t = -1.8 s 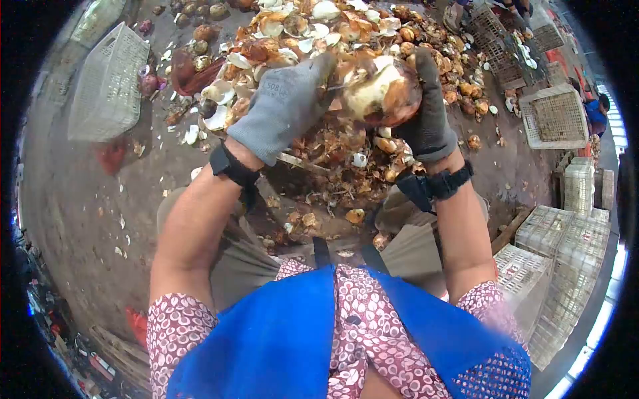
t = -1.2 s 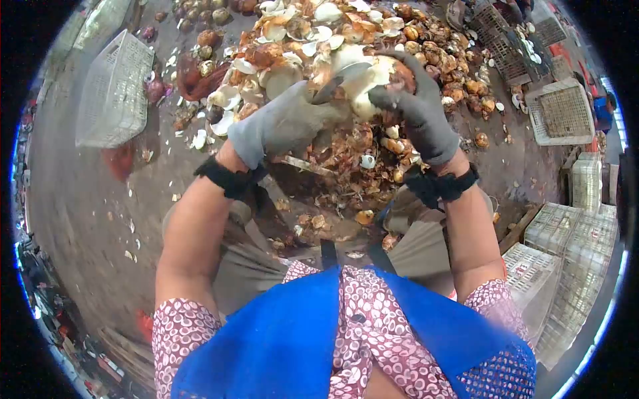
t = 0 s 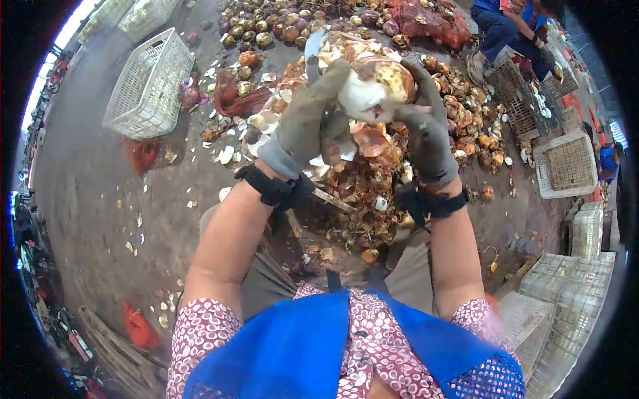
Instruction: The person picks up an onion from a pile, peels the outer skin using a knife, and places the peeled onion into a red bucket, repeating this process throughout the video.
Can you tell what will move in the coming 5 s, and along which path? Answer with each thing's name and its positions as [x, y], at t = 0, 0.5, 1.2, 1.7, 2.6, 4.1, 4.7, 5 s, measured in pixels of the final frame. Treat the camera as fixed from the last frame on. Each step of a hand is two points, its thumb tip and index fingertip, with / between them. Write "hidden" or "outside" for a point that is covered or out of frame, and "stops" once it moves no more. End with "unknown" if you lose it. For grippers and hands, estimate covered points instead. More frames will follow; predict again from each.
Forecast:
large yellow onion: [375, 88] [397, 113] [403, 115] [397, 135] [347, 109] [404, 115] [409, 126] [394, 136]
small curved knife: [313, 66] [311, 59] [379, 126] [375, 129] [314, 84] [366, 126] [357, 122] [363, 121]
left hand: [339, 72]/[363, 95] [331, 71]/[317, 73] [373, 132]/[373, 97] [364, 124]/[363, 102] [332, 94]/[346, 81] [354, 133]/[352, 109] [370, 157]/[368, 155] [381, 134]/[382, 113]
right hand: [398, 109]/[394, 66] [425, 102]/[397, 86] [408, 122]/[395, 105] [404, 137]/[394, 105] [415, 86]/[352, 92] [402, 131]/[399, 98] [403, 152]/[412, 105] [383, 159]/[389, 114]

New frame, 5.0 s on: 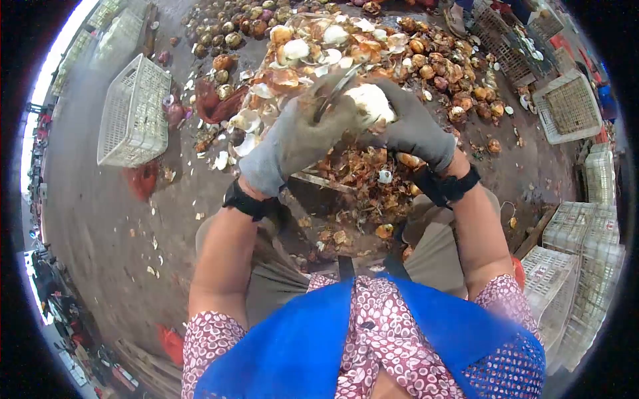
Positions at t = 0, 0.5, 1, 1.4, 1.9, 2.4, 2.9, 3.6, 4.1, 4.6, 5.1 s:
large yellow onion: [367, 106] [346, 94] [365, 86] [365, 108] [367, 85] [322, 62] [360, 84] [377, 82] [404, 71] [373, 93] [371, 99]
small curved knife: [327, 98] [312, 88] [278, 66] [335, 105] [276, 73] [275, 57] [308, 80] [312, 99] [315, 118] [336, 96] [338, 111]
left hand: [349, 107]/[349, 84] [330, 93]/[323, 86] [290, 76]/[290, 54] [347, 121]/[353, 84] [291, 74]/[275, 58] [271, 50]/[327, 64] [337, 107]/[339, 71] [323, 97]/[321, 86] [330, 122]/[328, 109] [330, 91]/[322, 71] [331, 103]/[325, 90]
right hand: [362, 133]/[359, 83] [352, 103]/[347, 81] [380, 98]/[365, 61] [365, 134]/[359, 83] [406, 84]/[354, 63] [345, 104]/[346, 31] [357, 116]/[354, 58] [365, 110]/[380, 54] [390, 91]/[400, 48] [387, 99]/[355, 77] [374, 121]/[368, 75]

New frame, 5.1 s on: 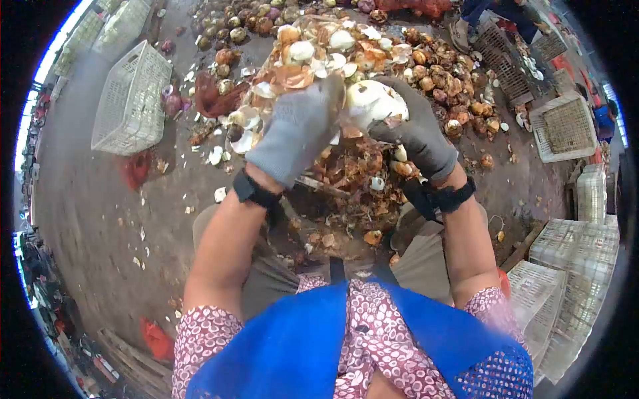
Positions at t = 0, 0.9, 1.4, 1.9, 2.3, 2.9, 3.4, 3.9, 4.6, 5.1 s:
large yellow onion: [375, 107] [380, 94] [383, 99] [367, 126] [395, 101] [394, 88] [537, 213] hidden hidden hidden
small curved knife: [340, 116] [343, 94] [339, 77] [331, 101] [282, 73] [308, 64] [331, 94] [347, 118] [367, 109] [367, 111]
large yellow onion: hidden hidden hidden hidden hidden hidden hidden hidden [458, 110] [434, 117]
left hand: [335, 107]/[330, 94] [374, 106]/[357, 66] [363, 105]/[362, 98] [343, 122]/[347, 107] [293, 84]/[272, 61] [323, 65]/[314, 58] [331, 118]/[318, 91] [361, 123]/[351, 109] [374, 106]/[370, 102] [370, 110]/[369, 107]
right hand: [377, 129]/[374, 83] [395, 91]/[372, 81] [383, 111]/[377, 71] [368, 158]/[350, 91] [433, 99]/[377, 75] [426, 80]/[384, 62] [548, 230]/[539, 199] [514, 215]/[524, 203] [459, 108]/[468, 110] [436, 117]/[440, 112]

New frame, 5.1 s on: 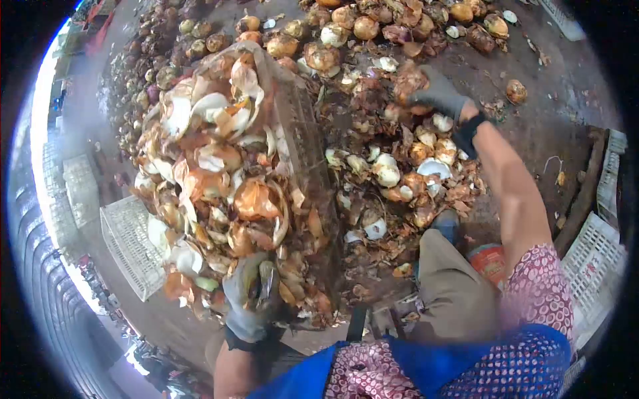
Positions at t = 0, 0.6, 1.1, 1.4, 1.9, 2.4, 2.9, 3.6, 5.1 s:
small curved knife: [264, 285] [180, 364] [204, 369] [214, 385] [241, 373] [239, 364] [243, 360] [244, 374] outside
large yellow onion: [410, 86] [201, 380] [227, 398] outside [250, 389] outside outside outside outside
left hand: [270, 266]/[267, 258] [223, 379]/[188, 368] [165, 368]/[164, 352] [208, 392]/[205, 376] [247, 381]/[242, 365] [244, 362]/[211, 357] [234, 354]/[213, 352] [238, 370]/[212, 371] outside
right hand: [412, 88]/[416, 66] outside/[172, 366] outside/[209, 381] outside/[210, 386] [254, 381]/[206, 386] outside/[213, 389] outside outside/[231, 398] outside

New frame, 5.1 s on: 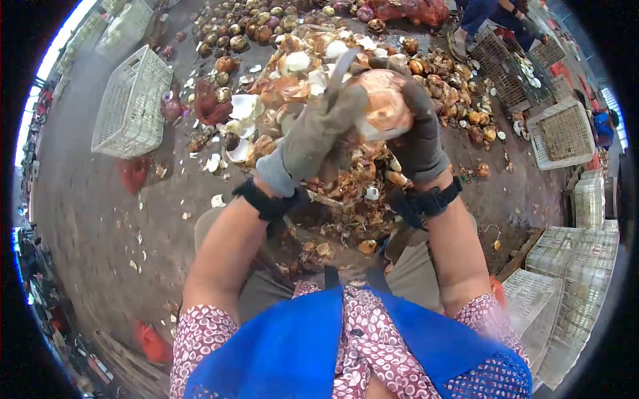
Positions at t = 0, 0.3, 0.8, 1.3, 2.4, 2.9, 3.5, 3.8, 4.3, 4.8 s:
small curved knife: [335, 85] [348, 117] [322, 92] [323, 89] [338, 134] [316, 137] [312, 96] [297, 100] [319, 138] [317, 119]
large yellow onion: [379, 104] [366, 113] [363, 120] [368, 122] [362, 127] [346, 159] [342, 131] [339, 100] [356, 122] [378, 103]
left hand: [355, 106]/[359, 83] [363, 140]/[353, 76] [328, 102]/[315, 85] [341, 93]/[337, 78] [337, 133]/[332, 110] [328, 141]/[330, 105] [319, 128]/[331, 99] [300, 85]/[332, 92] [325, 139]/[320, 132] [326, 126]/[324, 107]
right hand: [415, 84]/[377, 68] [391, 88]/[358, 85] [387, 94]/[354, 92] [389, 102]/[359, 96] [366, 129]/[360, 97] [371, 145]/[331, 134] [375, 133]/[354, 99] [341, 134]/[359, 79] [354, 147]/[360, 92] [389, 110]/[377, 82]

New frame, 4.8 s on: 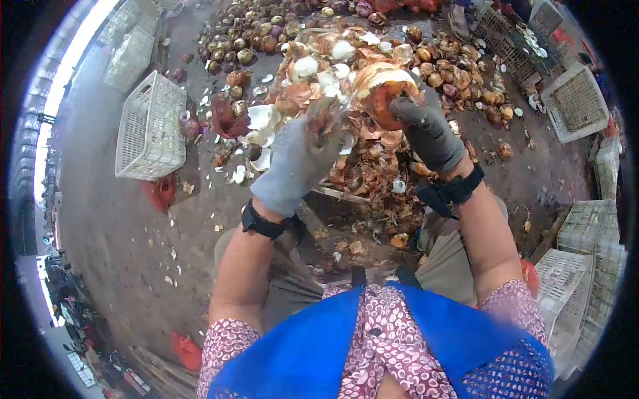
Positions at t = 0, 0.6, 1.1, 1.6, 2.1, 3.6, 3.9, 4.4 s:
small curved knife: [330, 120] [336, 122] [322, 105] [324, 110] [291, 70] [295, 90] [300, 94] [319, 115]
large yellow onion: [385, 96] [389, 105] [368, 114] [345, 110] [372, 91] [346, 100] [348, 104] [362, 125]
left hand: [340, 125]/[335, 107] [350, 160]/[353, 147] [337, 125]/[340, 119] [322, 108]/[306, 87] [313, 99]/[302, 72] [332, 123]/[313, 76] [330, 120]/[328, 86] [332, 145]/[339, 135]
right hand: [396, 101]/[382, 76] [386, 124]/[389, 73] [374, 126]/[365, 97] [344, 105]/[336, 99] [382, 99]/[363, 73] [355, 131]/[343, 59] [351, 115]/[342, 90] [364, 144]/[355, 100]

